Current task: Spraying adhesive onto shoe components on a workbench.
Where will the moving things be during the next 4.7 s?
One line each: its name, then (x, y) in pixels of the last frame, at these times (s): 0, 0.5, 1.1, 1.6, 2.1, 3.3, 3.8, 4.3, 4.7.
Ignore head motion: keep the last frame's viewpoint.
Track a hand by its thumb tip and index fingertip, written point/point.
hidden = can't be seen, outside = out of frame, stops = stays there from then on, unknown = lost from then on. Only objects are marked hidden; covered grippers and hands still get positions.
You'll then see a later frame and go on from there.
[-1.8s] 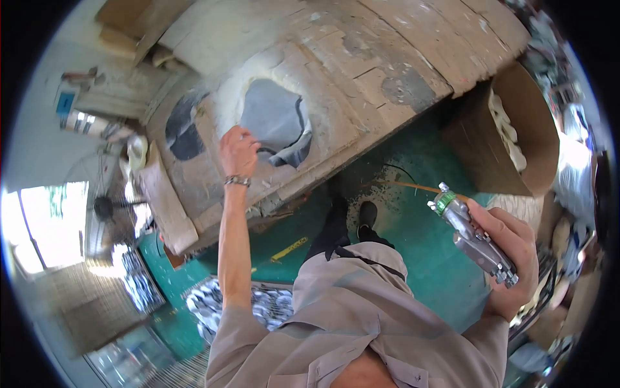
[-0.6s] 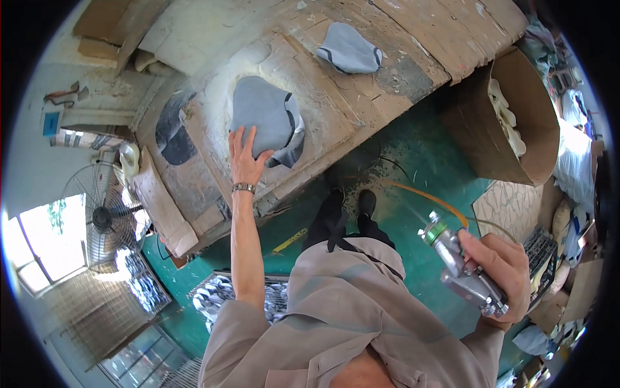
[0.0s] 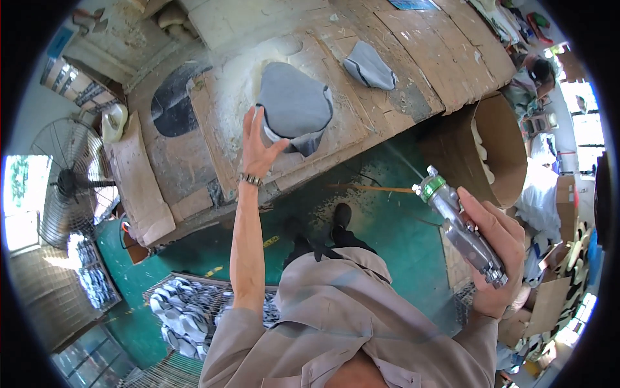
metal spray gun with green collar: (460, 228) (315, 331) (375, 345) (469, 273) (494, 220) (509, 226) (514, 212) (496, 180) (498, 184)
gray fabric shoe upper: (294, 99) (294, 99) (294, 99) (294, 99) (294, 99) (294, 99) (300, 91) (385, 17) (392, 61)
left hand: (287, 141)/(264, 112) (264, 248)/(261, 243) (261, 256)/(262, 254) (273, 254)/(273, 252) (294, 268)/(292, 266) (278, 135)/(274, 120) (282, 101)/(281, 98) (385, 8)/(381, 3) (378, 108)/(373, 76)
right hand: (463, 248)/(461, 195) (334, 339)/(305, 294) (377, 359)/(377, 326) (468, 288)/(475, 254) (497, 236)/(494, 189) (520, 238)/(509, 197) (514, 227)/(517, 185) (497, 199)/(497, 158) (500, 203)/(498, 165)

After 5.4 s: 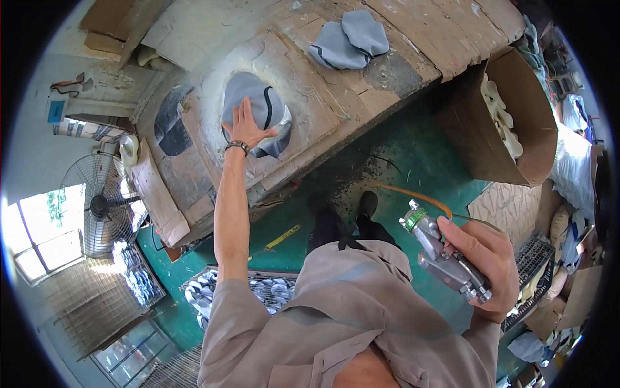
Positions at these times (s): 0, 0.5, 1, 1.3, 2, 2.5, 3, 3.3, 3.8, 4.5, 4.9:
metal spray gun with green collar: (444, 253) (359, 277) (212, 303) (200, 334) (312, 357) (428, 293) (382, 262) (400, 270) (414, 283) (366, 248) (370, 289)
left hand: (278, 134)/(247, 99) (263, 190)/(243, 173) (290, 258)/(288, 257) (281, 249)/(282, 248) (287, 252)/(288, 251) (299, 252)/(298, 250) (271, 194)/(264, 187) (250, 124)/(248, 116) (258, 139)/(251, 118) (312, 263)/(313, 262) (283, 219)/(280, 216)
right hand: (445, 276)/(445, 216) (362, 295)/(359, 234) (211, 321)/(207, 267) (215, 346)/(178, 313) (323, 369)/(303, 340) (432, 306)/(434, 263) (384, 283)/(379, 221) (400, 286)/(399, 230) (416, 301)/(415, 247) (371, 264)/(362, 194) (385, 283)/(361, 229)

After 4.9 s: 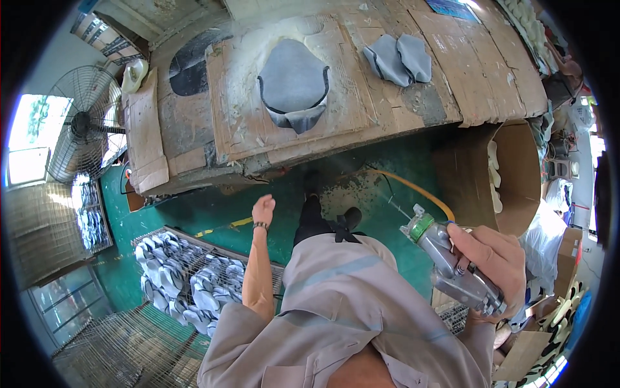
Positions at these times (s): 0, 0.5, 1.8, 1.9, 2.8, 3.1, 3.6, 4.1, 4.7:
metal spray gun with green collar: (452, 264) (491, 262) (495, 211) (496, 212) (499, 232) (492, 225) (379, 284) (277, 292) (265, 333)
gray fabric shoe upper: (292, 76) (292, 76) (440, 22) (443, 28) (431, 64) stops
left hand: (273, 199)/(270, 195) (269, 104)/(263, 90) (428, 8)/(426, 5) (434, 15)/(432, 11) (270, 257)/(267, 258) (281, 247)/(281, 247) (261, 227)/(262, 225) (256, 233)/(257, 232) (257, 240)/(259, 239)
right hand: (458, 262)/(466, 207) (483, 276)/(499, 233) (491, 232)/(504, 187) (491, 234)/(505, 188) (496, 248)/(506, 199) (493, 242)/(499, 192) (385, 296)/(395, 240) (287, 312)/(281, 253) (283, 344)/(258, 309)

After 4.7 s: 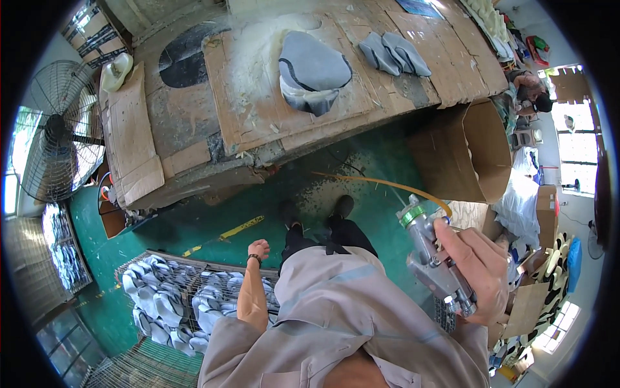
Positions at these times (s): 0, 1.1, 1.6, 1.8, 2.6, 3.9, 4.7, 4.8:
metal spray gun with green collar: (435, 256) (508, 167) (506, 148) (507, 147) (489, 147) (514, 146) (475, 119) (456, 120)
gray fabric shoe upper: (314, 61) (314, 61) (314, 61) (314, 61) (370, 38) (404, 95) stops
left hand: (266, 241)/(267, 240) (296, 238)/(295, 236) (282, 143)/(279, 136) (289, 93)/(286, 83) (366, 20)/(367, 14) (350, 166)/(347, 161) (281, 214)/(281, 211) (273, 214)/(275, 210)
right hand: (442, 267)/(444, 217) (512, 180)/(508, 151) (509, 159)/(503, 128) (512, 148)/(506, 125) (494, 164)/(486, 130) (516, 157)/(511, 130) (484, 134)/(472, 92) (466, 145)/(453, 85)

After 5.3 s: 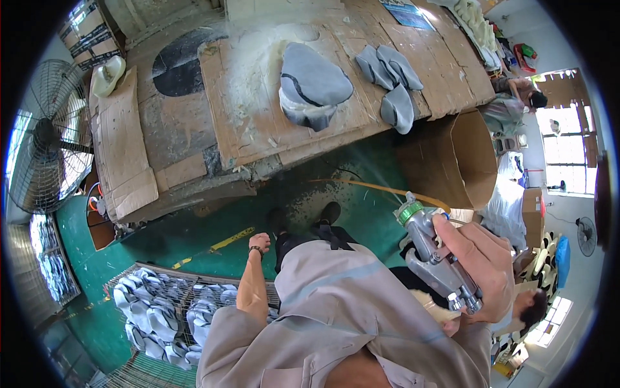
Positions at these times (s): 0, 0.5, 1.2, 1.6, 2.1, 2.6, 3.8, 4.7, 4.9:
metal spray gun with green collar: (436, 255) (465, 265) (497, 201) (507, 162) (503, 170) (509, 167) (494, 175) (473, 199) (478, 200)
gray fabric shoe upper: (315, 76) (315, 76) (315, 76) (315, 76) (315, 76) (315, 76) (364, 63) (425, 107) (420, 109)
left hand: (267, 238)/(268, 234) (268, 213)/(268, 209) (275, 244)/(273, 243) (293, 260)/(291, 258) (296, 224)/(292, 222) (285, 172)/(278, 168) (361, 56)/(359, 49) (423, 109)/(423, 105) (410, 109)/(411, 100)
right hand: (446, 267)/(448, 209) (462, 282)/(475, 236) (502, 223)/(495, 187) (524, 181)/(498, 149) (507, 182)/(501, 147) (510, 178)/(510, 147) (495, 191)/(495, 157) (473, 216)/(478, 188) (476, 215)/(482, 188)

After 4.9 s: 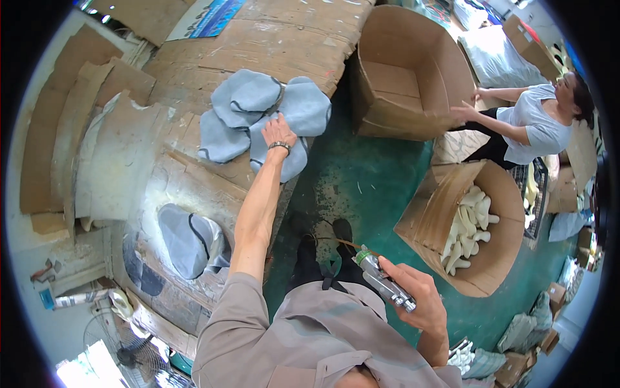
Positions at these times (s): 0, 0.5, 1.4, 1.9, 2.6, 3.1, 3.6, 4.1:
metal spray gun with green collar: (384, 279) (376, 322) (251, 383) outside outside outside (317, 378) (277, 386)
left hand: (289, 131)/(281, 118) (289, 260)/(284, 254) (287, 310)/(287, 308) (294, 320)/(295, 316) (293, 316)/(292, 313) (288, 313)/(288, 310) (194, 273)/(189, 272) (191, 269)/(190, 265)
right hand: (395, 295)/(384, 258) (396, 337)/(364, 298) (269, 387)/(227, 374) outside outside outside outside/(302, 366) outside/(266, 360)

